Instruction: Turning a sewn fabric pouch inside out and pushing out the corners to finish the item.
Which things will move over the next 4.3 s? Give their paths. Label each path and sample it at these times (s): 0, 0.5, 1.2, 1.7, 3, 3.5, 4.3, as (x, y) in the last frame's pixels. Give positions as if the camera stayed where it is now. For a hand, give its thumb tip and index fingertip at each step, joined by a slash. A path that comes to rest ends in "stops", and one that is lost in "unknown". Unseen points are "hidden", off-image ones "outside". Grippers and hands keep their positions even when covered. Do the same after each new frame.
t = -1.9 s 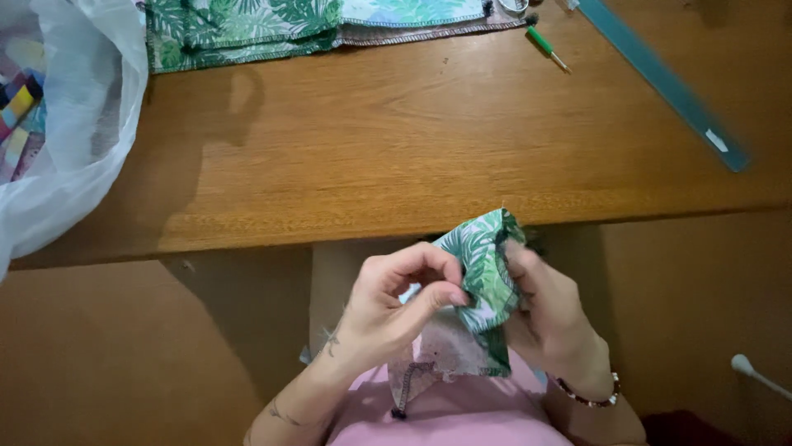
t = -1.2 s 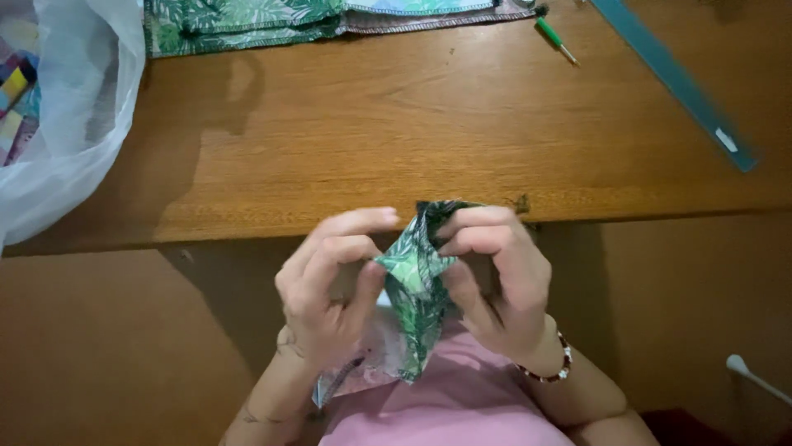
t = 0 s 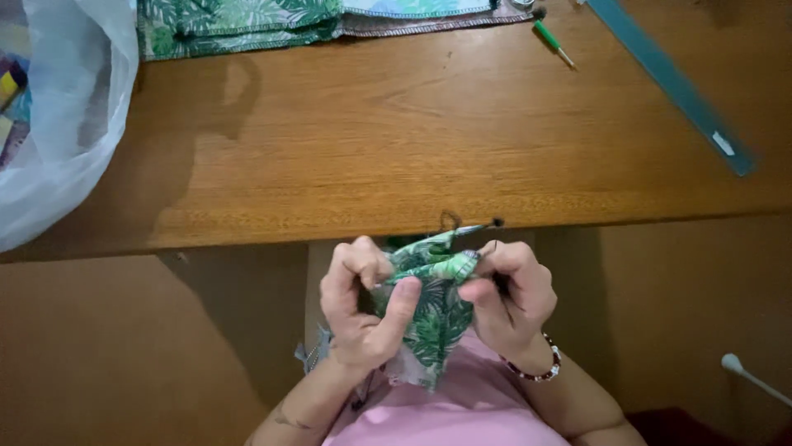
green leaf-print fabric pouch: (431, 304) (433, 289) (440, 298) (439, 296) (452, 290) (460, 282) (437, 292)
left hand: (409, 279)/(376, 289) (426, 270)/(430, 251) (436, 292)/(439, 285) (445, 306)/(452, 296) (449, 313)/(453, 310) (467, 324)/(465, 317) (424, 273)/(427, 271)
right hand: (468, 289)/(481, 273) (456, 278)/(461, 265) (466, 301)/(473, 287) (472, 317)/(476, 302) (496, 326)/(500, 314) (483, 340)/(489, 320) (459, 299)/(476, 273)

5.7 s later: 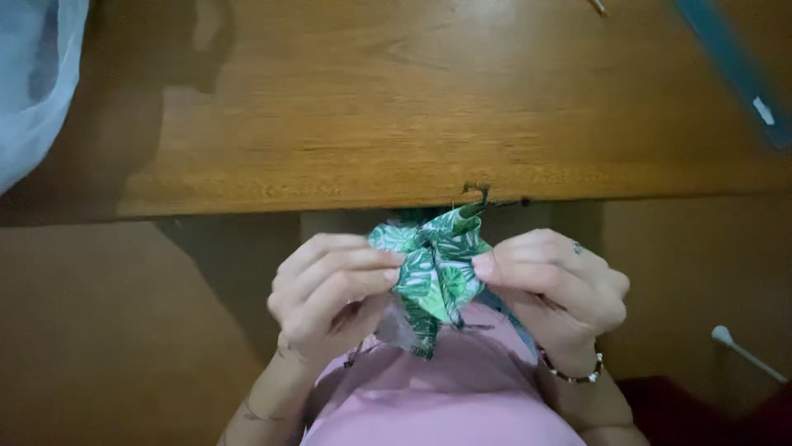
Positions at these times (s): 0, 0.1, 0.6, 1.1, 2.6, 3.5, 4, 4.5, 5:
green leaf-print fabric pouch: (433, 273) (435, 274) (440, 290) (444, 280) (441, 302) (436, 295) (435, 296) (443, 292) (455, 294)
left hand: (388, 281)/(396, 284) (398, 276)/(399, 290) (444, 282)/(438, 274) (459, 301)/(457, 290) (453, 288)/(445, 272) (442, 292)/(437, 277) (445, 288)/(439, 277) (446, 283)/(445, 267) (469, 295)/(464, 275)
right hand: (480, 269)/(480, 269) (474, 272)/(477, 268) (480, 289)/(484, 280) (464, 293)/(472, 281) (462, 275)/(476, 250) (465, 291)/(469, 279) (469, 290)/(474, 277) (463, 294)/(468, 260) (464, 268)/(468, 254)

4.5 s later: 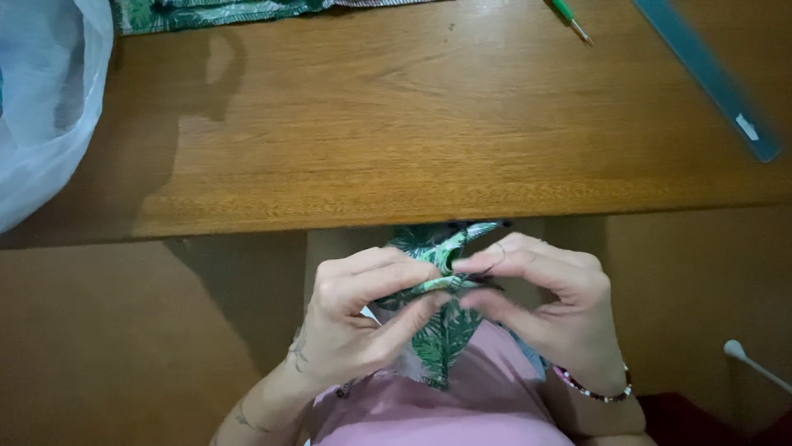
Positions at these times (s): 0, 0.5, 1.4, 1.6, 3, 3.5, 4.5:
green leaf-print fabric pouch: (441, 304) (452, 305) (439, 293) (438, 297) (443, 281) (442, 277) (436, 276)
left hand: (442, 295)/(441, 279) (466, 306)/(461, 287) (422, 292)/(426, 281) (427, 298)/(425, 290) (435, 325)/(433, 317) (442, 315)/(438, 309) (450, 328)/(441, 316)
right hand: (460, 305)/(464, 272) (460, 280)/(464, 267) (450, 296)/(458, 279) (456, 302)/(463, 287) (462, 325)/(463, 316) (468, 318)/(465, 307) (452, 346)/(464, 315)

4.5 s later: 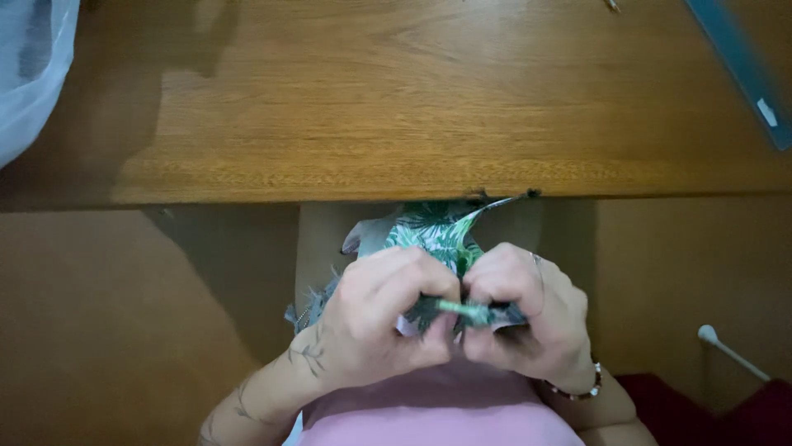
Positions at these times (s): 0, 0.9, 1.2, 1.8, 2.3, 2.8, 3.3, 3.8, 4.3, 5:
green leaf-print fabric pouch: (445, 260) (446, 276) (444, 271) (441, 275) (440, 274) (433, 276) (436, 274) (449, 284) (442, 272) (442, 272)
left hand: (460, 315)/(451, 302) (469, 313)/(460, 301) (461, 307)/(464, 288) (468, 294)/(459, 278) (461, 296)/(470, 273) (442, 292)/(441, 273) (437, 286)/(433, 270) (442, 281)/(441, 270) (442, 254)/(432, 256) (441, 252)/(437, 245)
right hand: (461, 333)/(473, 301) (460, 311)/(470, 292) (458, 300)/(471, 283) (462, 286)/(471, 270) (461, 277)/(469, 263) (459, 302)/(474, 250) (557, 194)/(569, 187) outside outside (612, 44)/(607, 43)

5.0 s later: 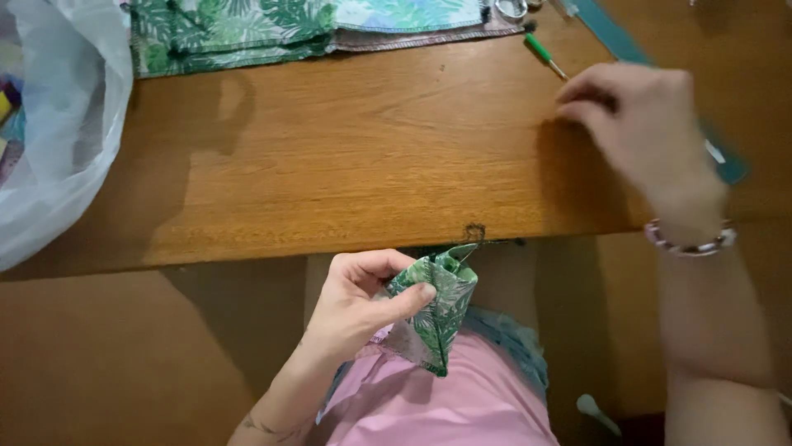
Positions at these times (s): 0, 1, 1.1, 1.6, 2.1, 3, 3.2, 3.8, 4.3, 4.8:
green leaf-print fabric pouch: (436, 307) (435, 307) (435, 308) (427, 307) (432, 305) (456, 310) (459, 315) (453, 306) (451, 323) (451, 335)
left hand: (433, 289)/(429, 283) (438, 286)/(437, 273) (438, 287)/(436, 274) (433, 288)/(431, 280) (440, 297)/(440, 285) (448, 293)/(459, 289) (459, 310)/(467, 308) (442, 295)/(443, 285) (428, 408)/(445, 411) outside
right hand: (569, 102)/(565, 101) (462, 292)/(457, 285) (463, 293)/(459, 286) (446, 319)/(450, 296) (451, 319)/(464, 300) (474, 318)/(487, 310) (464, 341)/(484, 323) (498, 293)/(537, 301) (529, 274)/(523, 265) (515, 291)/(501, 291)

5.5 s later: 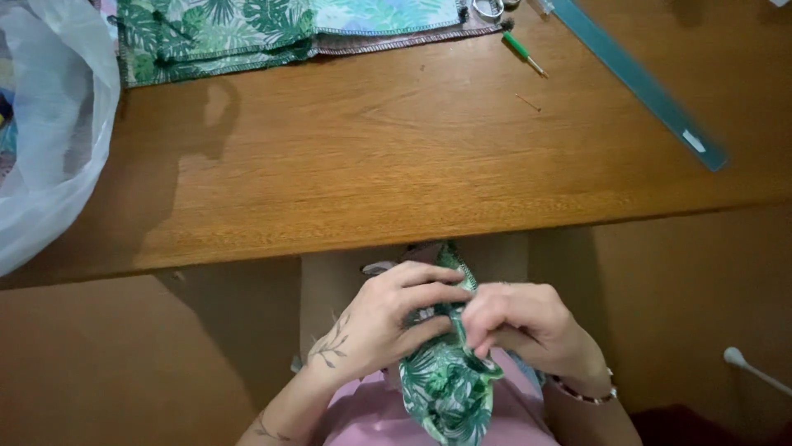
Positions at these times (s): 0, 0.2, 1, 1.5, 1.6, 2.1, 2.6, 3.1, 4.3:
green leaf-print fabric pouch: (448, 365) (453, 351) (508, 356) (462, 371) (426, 375) (433, 333) (430, 326) (343, 327) (255, 364)
left hand: (451, 321)/(470, 294) (464, 313)/(476, 291) (527, 371)/(536, 325) (463, 327)/(488, 263) (428, 316)/(459, 259) (425, 332)/(458, 285) (405, 294)/(426, 295) (228, 385)/(281, 389) (59, 376)/(81, 397)
right hand: (479, 334)/(476, 345) (477, 326)/(482, 332) (578, 350)/(570, 374) (517, 350)/(491, 344) (473, 313)/(453, 317) (449, 280)/(481, 235) (511, 320)/(519, 267) (488, 318)/(474, 260) (430, 334)/(415, 310)

